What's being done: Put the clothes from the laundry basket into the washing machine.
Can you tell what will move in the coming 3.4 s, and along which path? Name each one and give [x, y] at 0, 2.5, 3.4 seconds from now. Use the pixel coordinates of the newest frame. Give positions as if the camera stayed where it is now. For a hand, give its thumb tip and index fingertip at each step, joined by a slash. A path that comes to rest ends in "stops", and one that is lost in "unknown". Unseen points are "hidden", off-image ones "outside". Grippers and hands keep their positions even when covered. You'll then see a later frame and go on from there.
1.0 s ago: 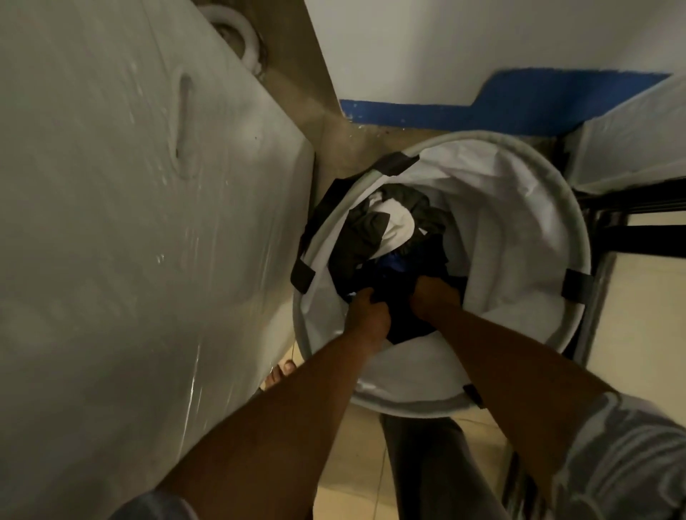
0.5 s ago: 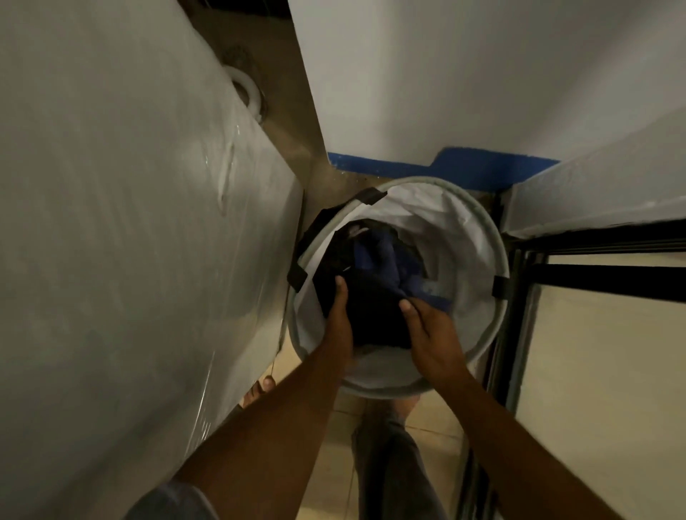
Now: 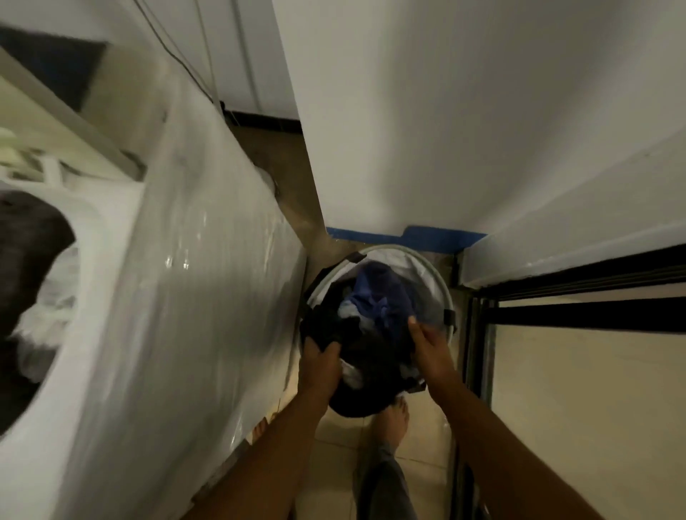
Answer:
bundle of black clothes: [370, 341] outside [6, 347]
right hand: [409, 320]/[398, 330] outside [387, 346]/[391, 345]

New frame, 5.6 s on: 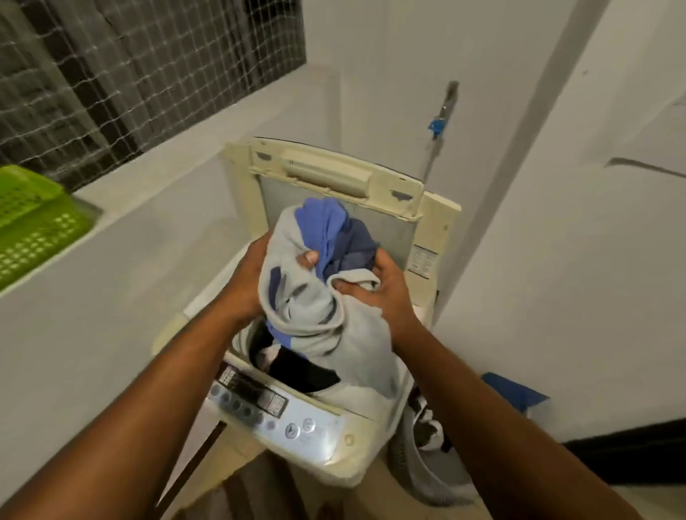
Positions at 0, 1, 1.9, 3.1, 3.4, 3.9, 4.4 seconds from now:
bundle of blue and light grey clothes: [324, 287] [296, 353] stops
bundle of olive and white clothes: [427, 429] hidden [428, 426] [473, 428] [432, 362] [295, 279] [309, 342]
left hand: [315, 260]/[306, 235] [509, 382]/[498, 365] [418, 443]/[414, 433] [448, 411]/[454, 409] [433, 326]/[433, 317] [259, 246]/[273, 240] [277, 329]/[272, 316]
right hand: [335, 281]/[350, 249] [492, 379]/[492, 377] [407, 447]/[406, 435] [531, 408]/[522, 395] [494, 317]/[481, 297] [322, 225]/[316, 222] [339, 334]/[343, 320]

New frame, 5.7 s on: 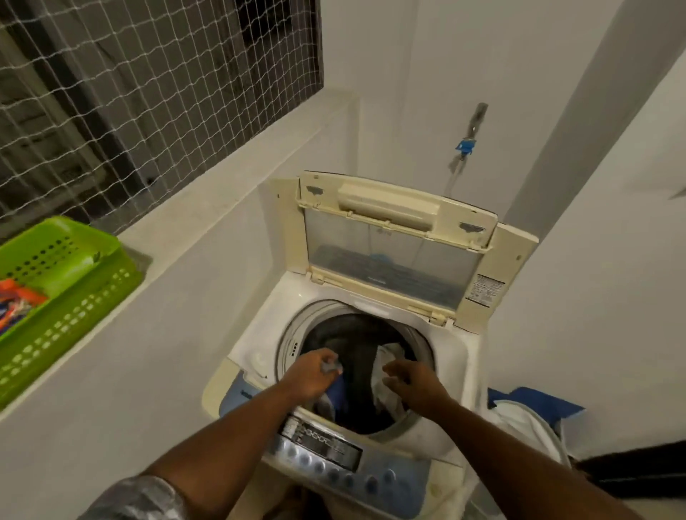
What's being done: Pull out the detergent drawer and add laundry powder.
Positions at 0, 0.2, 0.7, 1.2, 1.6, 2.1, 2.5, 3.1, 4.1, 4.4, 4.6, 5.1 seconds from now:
bundle of blue and light grey clothes: [331, 392] [315, 380] stops
orange detergent packet: [15, 305] [15, 305] [15, 305] [15, 305] [15, 305] [15, 305] [15, 305] [15, 305] [15, 305] [15, 305] [15, 305] outside
left hand: [337, 374]/[337, 362] [334, 356]/[333, 345] [351, 317]/[357, 321] [357, 306]/[367, 312] [362, 302]/[372, 311] [359, 304]/[368, 313] [357, 312]/[366, 322] [355, 325]/[365, 331] [322, 323]/[331, 323] [220, 265]/[231, 261] [90, 217]/[105, 205] outside
right hand: [385, 381]/[385, 370] [364, 365]/[368, 360] [375, 317]/[371, 324] [378, 310]/[368, 316] [378, 312]/[371, 316] [379, 308]/[369, 314] [372, 324]/[365, 325] [370, 334]/[365, 334] [326, 334]/[321, 333] [240, 265]/[237, 263] [120, 216]/[105, 209] [9, 304]/[20, 272]

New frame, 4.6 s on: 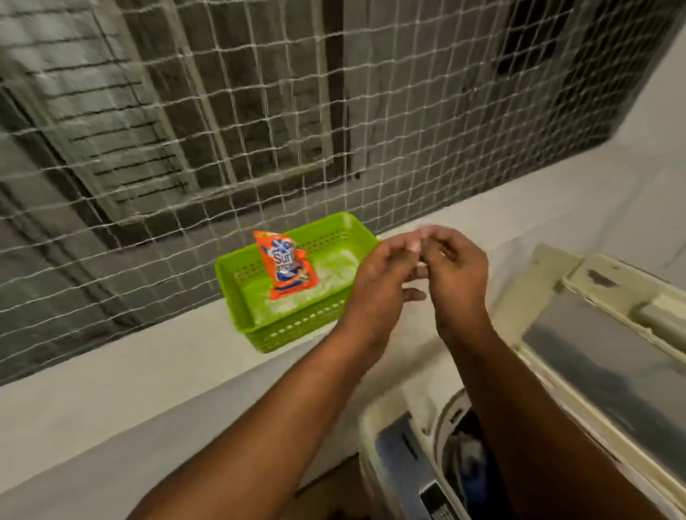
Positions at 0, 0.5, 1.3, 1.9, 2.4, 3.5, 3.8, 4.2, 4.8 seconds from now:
orange detergent packet: [285, 264] [289, 265] [289, 253] [295, 243] [305, 208] [554, 353] [567, 363] [579, 377] [561, 389]
metal spoon: hidden hidden [346, 282] [354, 280] [343, 229] [641, 359] [649, 361] [630, 375] [626, 392]
left hand: [415, 245]/[427, 236] [269, 258]/[257, 251] [278, 261]/[265, 247] [279, 245]/[263, 242] [283, 208]/[271, 201] [557, 324]/[559, 332] [571, 327]/[571, 335] [584, 334]/[581, 347] [556, 354]/[562, 368]
right hand: [422, 244]/[416, 235] [299, 271]/[310, 246] [303, 257]/[302, 250] [353, 283]/[361, 265] [354, 234]/[355, 226] [670, 378]/[658, 364] [673, 379]/[663, 364] [628, 374]/[622, 366] [640, 404]/[639, 397]

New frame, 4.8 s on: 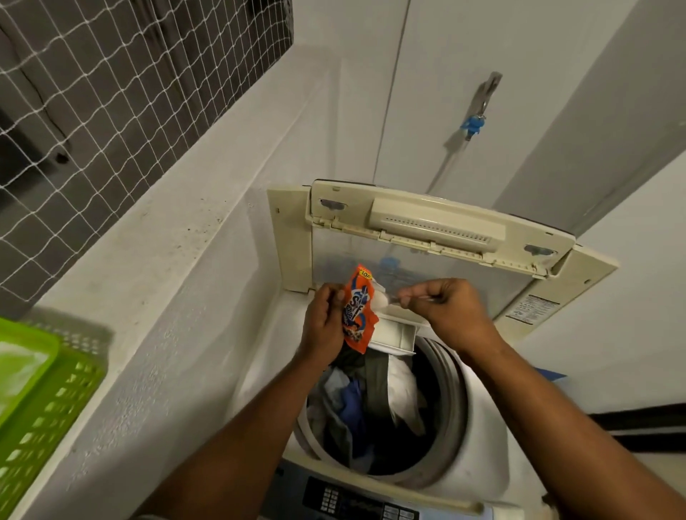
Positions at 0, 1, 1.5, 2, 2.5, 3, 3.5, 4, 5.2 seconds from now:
metal spoon: [392, 300] [399, 326] [411, 326] [393, 309] [394, 318] [399, 315] [403, 330] [403, 325] [382, 306]
left hand: [339, 290]/[349, 297] [334, 301]/[340, 310] [334, 301]/[342, 310] [349, 300]/[355, 310] [349, 298]/[353, 312] [343, 302]/[349, 311] [335, 304]/[341, 315] [337, 305]/[342, 315] [356, 301]/[366, 309]
right hand: [404, 300]/[400, 299] [409, 330]/[403, 324] [421, 335]/[419, 329] [399, 314]/[392, 307] [397, 318]/[391, 314] [411, 319]/[408, 312] [414, 336]/[407, 331] [413, 333]/[410, 329] [386, 301]/[381, 298]

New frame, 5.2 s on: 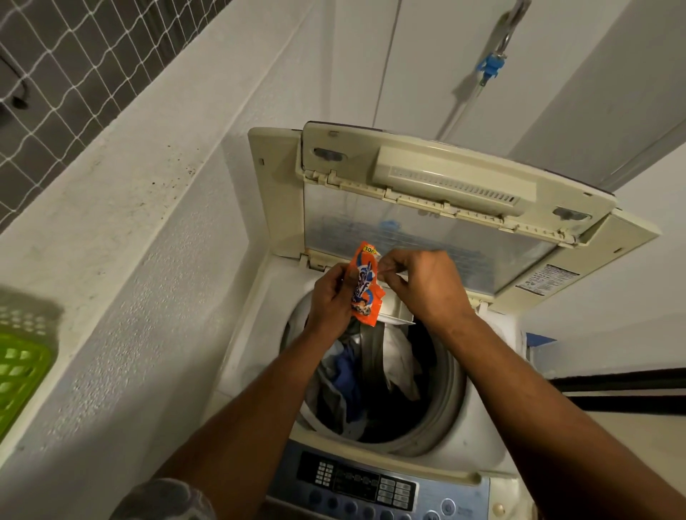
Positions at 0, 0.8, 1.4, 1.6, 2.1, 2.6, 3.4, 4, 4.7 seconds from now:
orange detergent packet: [367, 284] [345, 281] outside hidden outside outside outside outside hidden
metal spoon: [383, 274] [387, 254] [134, 132] outside outside outside outside outside hidden
left hand: [353, 268]/[363, 277] [324, 265]/[335, 266] outside/[0, 267] outside outside outside outside outside outside
right hand: [387, 269]/[381, 266] [381, 252]/[390, 248] [120, 118]/[137, 96] outside outside outside outside outside outside

